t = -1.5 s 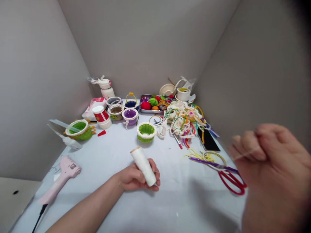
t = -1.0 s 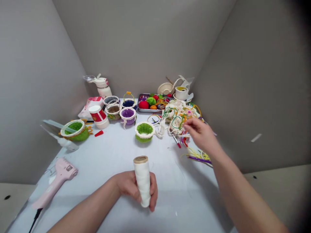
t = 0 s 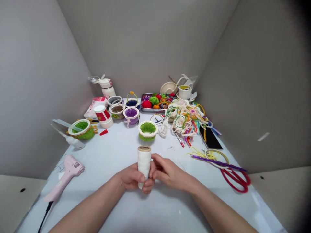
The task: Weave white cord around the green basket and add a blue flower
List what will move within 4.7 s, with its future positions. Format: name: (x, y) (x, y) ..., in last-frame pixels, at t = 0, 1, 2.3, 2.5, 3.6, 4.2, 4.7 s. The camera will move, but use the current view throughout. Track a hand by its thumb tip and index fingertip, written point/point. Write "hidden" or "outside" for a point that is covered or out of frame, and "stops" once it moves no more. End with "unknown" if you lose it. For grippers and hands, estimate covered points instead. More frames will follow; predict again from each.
white thread spool: (144, 167) (114, 169) (121, 174) (122, 174) (161, 178) (126, 173) (126, 181)
red-handled scissors: (227, 172) (227, 172) (243, 181) (238, 178) (246, 216) (171, 202) (155, 179)
purple pipe cleaner: (219, 163) (219, 163) (225, 166) (218, 153) (215, 160) stops
loops of yellow string: (212, 157) (212, 157) (212, 168) (212, 157) (214, 161) stops
left hand: (144, 181)/(150, 175) (118, 156)/(122, 145) (128, 159)/(129, 155) (128, 159)/(129, 155) (171, 162)/(172, 161) (132, 154)/(138, 151) (127, 168)/(137, 162)
right hand: (149, 176)/(145, 164) (183, 151)/(184, 157) (246, 187)/(248, 180) (241, 180)/(243, 172) (247, 224)/(246, 216) (186, 211)/(171, 210) (164, 187)/(154, 184)

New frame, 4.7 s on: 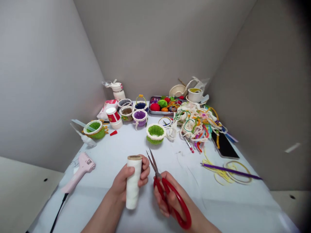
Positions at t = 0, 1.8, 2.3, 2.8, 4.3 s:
white thread spool: (133, 182) (129, 171) (133, 113) (156, 89) (158, 99)
length of white thread: hidden hidden (235, 141) (216, 122) (173, 151)
red-handled scissors: (162, 183) (233, 177) (227, 171) (235, 172) (235, 172)
left hand: (135, 169)/(144, 164) (136, 162)/(136, 152) (134, 98)/(134, 99) (161, 84)/(157, 83) (155, 150)/(157, 154)
right hand: (172, 192)/(160, 188) (233, 183)/(237, 175) (232, 179)/(237, 172) (183, 166)/(178, 160) (195, 150)/(191, 153)

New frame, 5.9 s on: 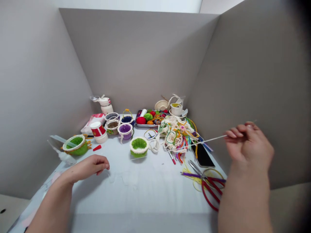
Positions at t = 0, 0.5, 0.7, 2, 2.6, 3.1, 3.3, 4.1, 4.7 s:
length of white thread: hidden (208, 145) (211, 145) hidden (217, 155) (208, 159) (205, 159) (198, 157) (162, 144)
left hand: (108, 166)/(107, 172) (91, 165)/(91, 169) (91, 166)/(91, 169) (155, 165)/(157, 169) (99, 177)/(103, 180) (134, 167)/(134, 170) (191, 168)/(187, 154) (121, 159)/(120, 164) (132, 155)/(131, 161)
right hand: (241, 126)/(249, 125) (261, 133)/(270, 127) (265, 135)/(276, 128) unknown

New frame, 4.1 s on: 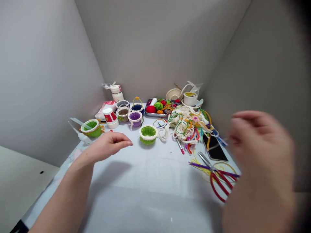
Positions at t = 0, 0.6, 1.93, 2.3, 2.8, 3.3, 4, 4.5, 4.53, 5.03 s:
length of white thread: (211, 148) (172, 132) (160, 140) (161, 154) (161, 155) (156, 139) (165, 143) (164, 140) (164, 140) (167, 147)
left hand: (131, 143)/(130, 147) (141, 140)/(140, 146) (154, 141)/(153, 147) (158, 146)/(159, 154) (160, 155)/(159, 158) (156, 132)/(158, 133) (161, 144)/(155, 146) (161, 143)/(159, 146) (161, 143)/(160, 146) (159, 148)/(162, 150)

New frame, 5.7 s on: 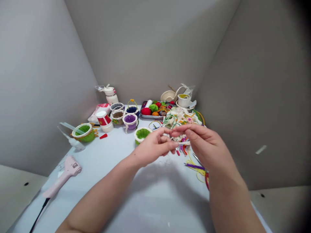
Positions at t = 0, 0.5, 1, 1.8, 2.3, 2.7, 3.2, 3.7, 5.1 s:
length of white thread: (183, 143) (198, 140) (169, 146) (197, 126) (212, 129) (228, 145) hidden hidden hidden
left hand: (180, 145)/(178, 139) (114, 152)/(111, 157) (139, 152)/(137, 158) (135, 145)/(132, 151) (123, 142)/(123, 145) (139, 155)/(141, 159) (145, 147)/(143, 149) (146, 150)/(132, 127) (143, 144)/(136, 132)
right hand: (185, 130)/(178, 129) (292, 118)/(286, 117) (213, 124)/(207, 119) (231, 117)/(239, 119) unknown

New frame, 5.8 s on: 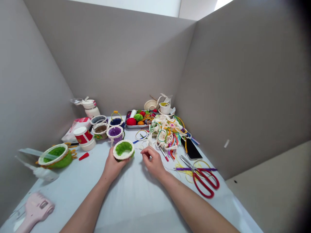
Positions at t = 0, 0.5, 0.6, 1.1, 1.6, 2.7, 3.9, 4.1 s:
length of white thread: (163, 165) (171, 172) stops
tangled bundle of white and colored cords: (165, 131) (165, 131) (165, 131) (165, 131) (164, 130) (175, 114) (178, 125) (178, 125)
left hand: (130, 156)/(120, 146) (130, 157)/(120, 144) (130, 156)/(119, 144) (130, 157)/(116, 142) (129, 157)/(115, 140) (122, 152)/(115, 141) (125, 154)/(118, 142) (125, 154)/(118, 143)
right hand: (144, 155)/(141, 156) (196, 132)/(195, 130) (203, 132)/(201, 128) (190, 137)/(188, 135) (172, 135)/(173, 121) (189, 108)/(189, 105) (154, 133)/(152, 134) (158, 137)/(158, 139)

